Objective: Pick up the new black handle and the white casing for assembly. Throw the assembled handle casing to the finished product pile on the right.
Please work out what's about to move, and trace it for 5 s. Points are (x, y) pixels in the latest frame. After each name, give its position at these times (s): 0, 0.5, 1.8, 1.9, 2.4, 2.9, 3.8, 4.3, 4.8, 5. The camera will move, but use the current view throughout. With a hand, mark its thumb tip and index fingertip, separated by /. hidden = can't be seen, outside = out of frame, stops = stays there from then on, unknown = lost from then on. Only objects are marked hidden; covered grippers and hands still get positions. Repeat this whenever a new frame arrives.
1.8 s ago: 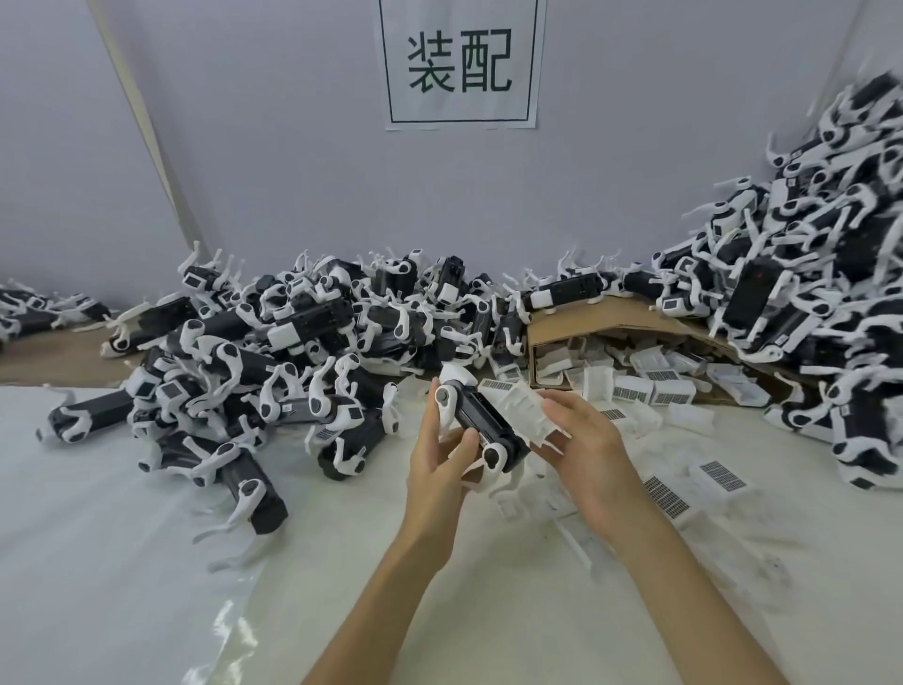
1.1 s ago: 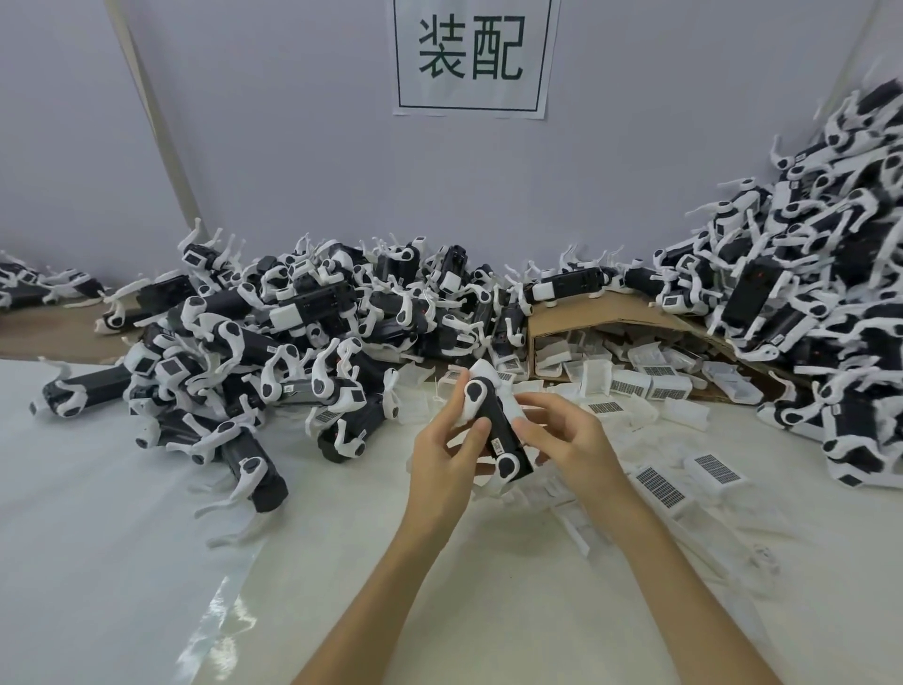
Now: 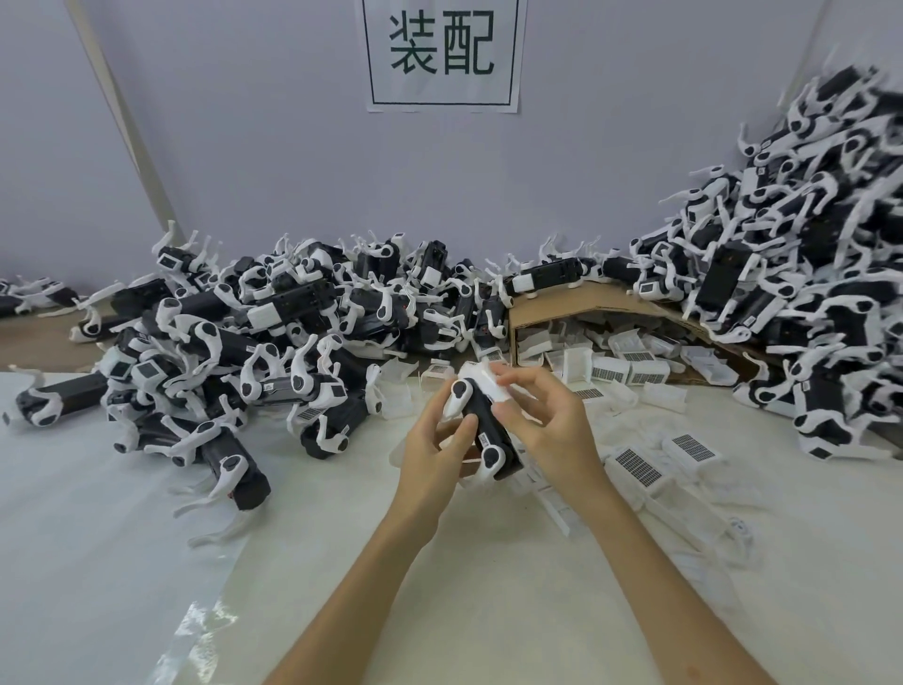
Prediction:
black handle with white legs: (484, 424) (469, 415) (459, 416) (459, 414) (453, 417) (471, 393) (510, 450) (492, 421) outside outside
white casing with grille: (491, 387) (479, 402) (462, 412) (462, 410) (457, 416) (473, 390) (512, 449) (498, 413) outside outside
left hand: (473, 414)/(468, 374) (458, 406)/(440, 368) (450, 398)/(453, 376) (459, 394)/(457, 377) (448, 394)/(458, 386) (480, 405)/(459, 371) (501, 425)/(503, 393) (407, 405)/(439, 411) (446, 445)/(440, 425) (447, 443)/(443, 424)
right hand: (498, 405)/(497, 387) (494, 407)/(478, 397) (469, 411)/(475, 396) (465, 411)/(476, 394) (458, 420)/(473, 392) (483, 399)/(493, 370) (515, 383)/(499, 381) (535, 385)/(511, 373) outside/(759, 23) (759, 49)/(746, 61)

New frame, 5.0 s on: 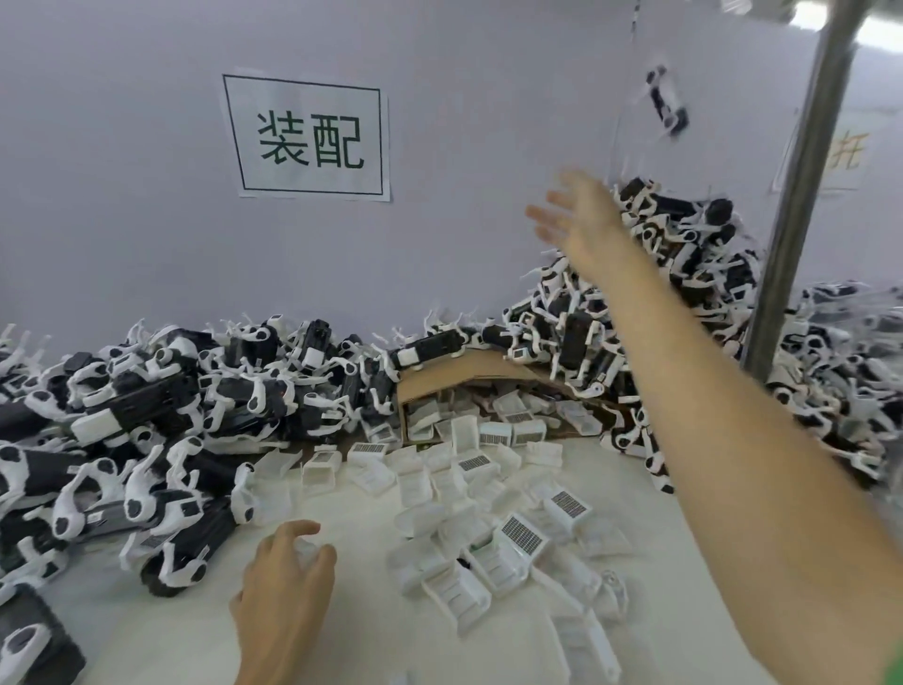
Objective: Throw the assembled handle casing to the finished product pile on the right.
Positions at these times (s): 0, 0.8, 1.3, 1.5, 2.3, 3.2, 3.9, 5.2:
black handle with white legs: (106, 520) (106, 520) (117, 522) (129, 519) (209, 485) (369, 521) (375, 513) (356, 511)
white casing with grille: hidden (428, 522) (408, 493) (410, 489) (412, 485) (386, 508) (390, 508) (362, 511)
left hand: (327, 547)/(321, 525) (227, 520)/(182, 508) (190, 522)/(88, 531) (193, 553)/(81, 517) (227, 492)/(234, 509) (317, 500)/(320, 509) (314, 496)/(334, 480) (359, 504)/(378, 491)
right hand: (558, 174)/(554, 180) (413, 525)/(411, 525) (415, 499)/(407, 498) (421, 488)/(408, 468) (428, 477)/(406, 461) (392, 485)/(368, 501) (389, 475)/(353, 510) (371, 513)/(357, 479)

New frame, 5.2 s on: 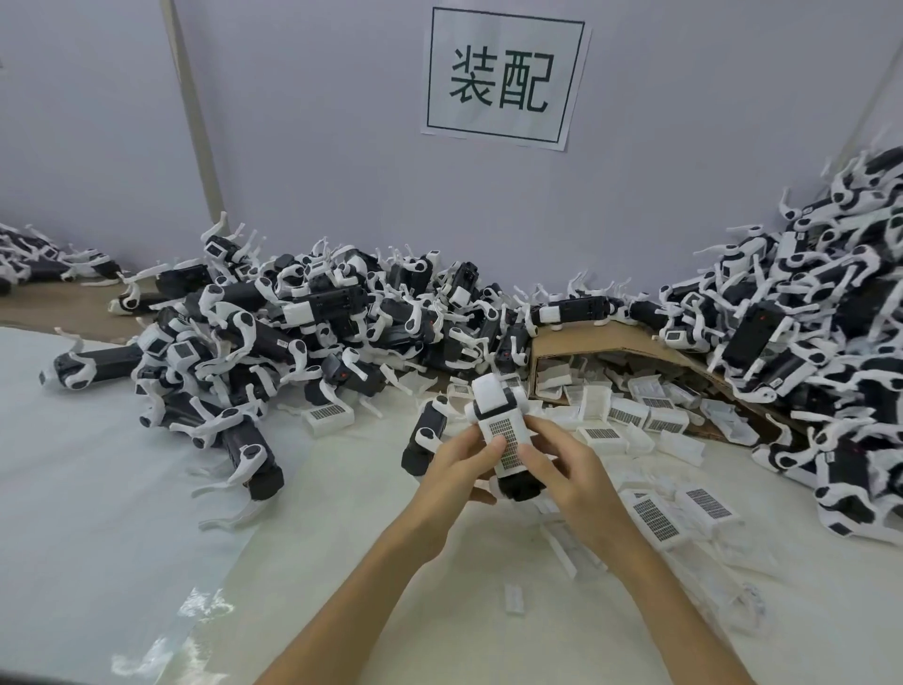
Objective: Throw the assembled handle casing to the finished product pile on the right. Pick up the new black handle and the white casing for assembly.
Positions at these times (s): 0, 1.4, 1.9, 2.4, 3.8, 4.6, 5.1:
black handle with white legs: (504, 438) (621, 527) outside hidden hidden hidden hidden
white casing with grille: (505, 441) (629, 512) hidden hidden hidden hidden hidden
black handle with white legs: (426, 436) (442, 427) (442, 427) (447, 430) (483, 418) (492, 430) (484, 430)
white casing with grille: hidden hidden hidden (549, 469) (516, 437) (507, 417) (492, 417)
left hand: (503, 434)/(520, 428) (452, 433)/(437, 421) (454, 435)/(419, 423) (456, 435)/(419, 425) (489, 428)/(495, 393) (500, 440)/(480, 409) (486, 426)/(470, 407)
right hand: (517, 443)/(506, 411) (638, 454)/(603, 449) (697, 238)/(693, 228) (539, 467)/(539, 448) (534, 451)/(521, 429) (511, 436)/(518, 423) (515, 436)/(504, 422)

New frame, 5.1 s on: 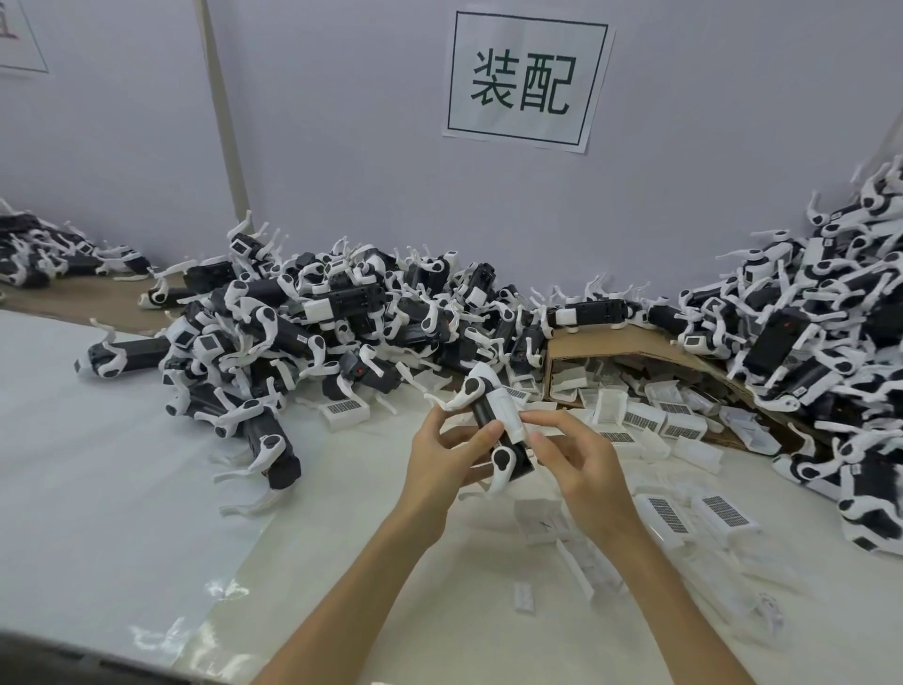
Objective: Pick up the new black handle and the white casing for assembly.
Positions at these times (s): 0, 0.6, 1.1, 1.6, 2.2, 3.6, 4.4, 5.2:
white casing with grille: (506, 415) (496, 412) (492, 415) (517, 437) (505, 446) (502, 447) (508, 451) (506, 434)
left hand: (500, 423)/(485, 405) (492, 419)/(487, 398) (497, 417)/(494, 403) (521, 446)/(522, 406) (517, 436)/(521, 422) (505, 421)/(516, 429) (510, 420)/(519, 426) (515, 431)/(514, 414)
right hand: (529, 434)/(518, 420) (517, 447)/(507, 416) (516, 448)/(497, 426) (531, 425)/(499, 433) (506, 445)/(499, 430) (495, 459)/(499, 424) (485, 467)/(501, 431) (518, 428)/(516, 400)

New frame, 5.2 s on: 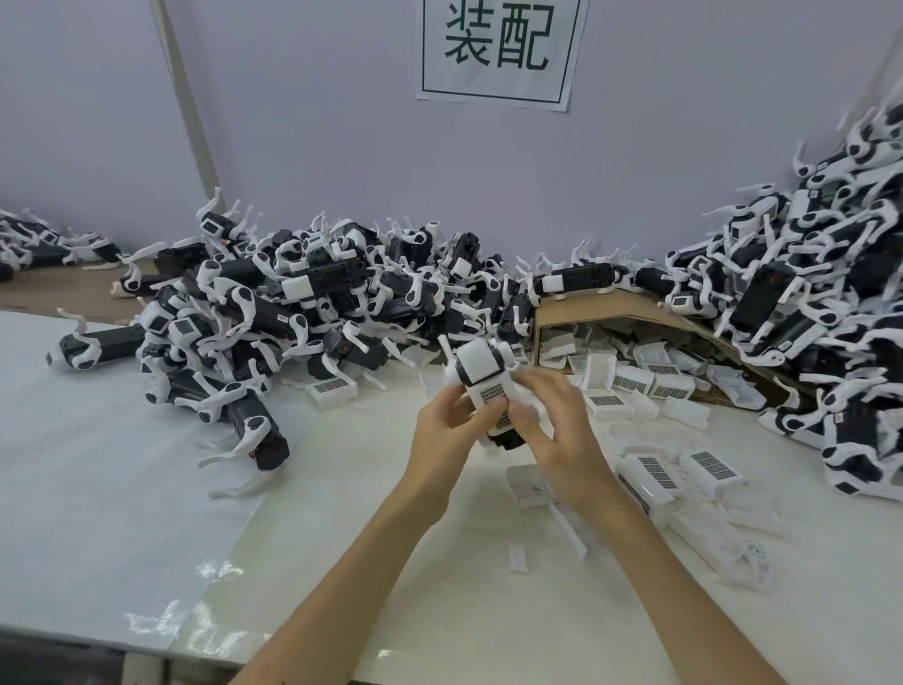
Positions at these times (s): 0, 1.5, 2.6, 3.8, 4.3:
black handle with white legs: (490, 393) (516, 417) (519, 432) (507, 382) (654, 298)
white casing with grille: (494, 403) (516, 427) (514, 425) (505, 404) (651, 318)
left hand: (503, 399)/(502, 382) (513, 442)/(496, 403) (499, 415)/(508, 433) (419, 379)/(465, 385) (399, 382)/(436, 391)
right hand: (505, 396)/(503, 367) (546, 423)/(539, 383) (531, 415)/(520, 383) (555, 369)/(544, 366) (713, 311)/(690, 285)

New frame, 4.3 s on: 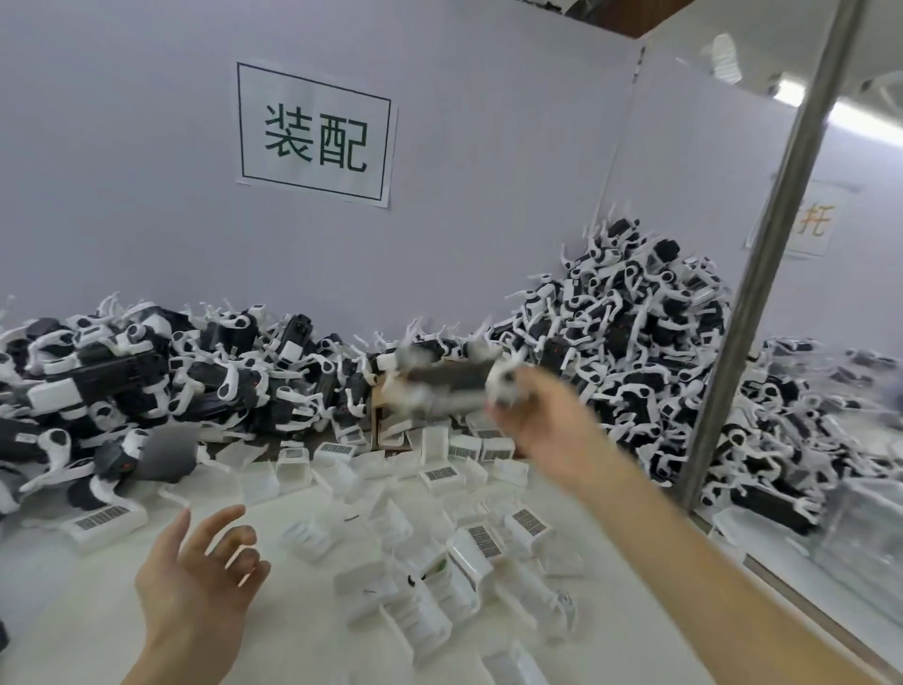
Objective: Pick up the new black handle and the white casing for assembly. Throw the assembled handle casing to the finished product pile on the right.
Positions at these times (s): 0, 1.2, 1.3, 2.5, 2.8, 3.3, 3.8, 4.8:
black handle with white legs: outside outside outside (331, 496) (351, 508) (382, 524) (389, 526) (413, 529)
white casing with grille: hidden (368, 576) (370, 574) (425, 532) (423, 534) (413, 523) (401, 526) (426, 516)
left hand: (194, 502)/(245, 504) (280, 525)/(276, 515) (232, 530)/(202, 488) (330, 567)/(327, 513) (351, 580)/(340, 534) (354, 599)/(364, 513) (350, 606)/(363, 522) (371, 599)/(355, 602)
right hand: (496, 393)/(478, 371) (344, 586)/(341, 545) (345, 586)/(342, 547) (425, 492)/(395, 525) (420, 497)/(401, 526) (426, 492)/(398, 495) (421, 494)/(368, 506) (438, 482)/(389, 518)

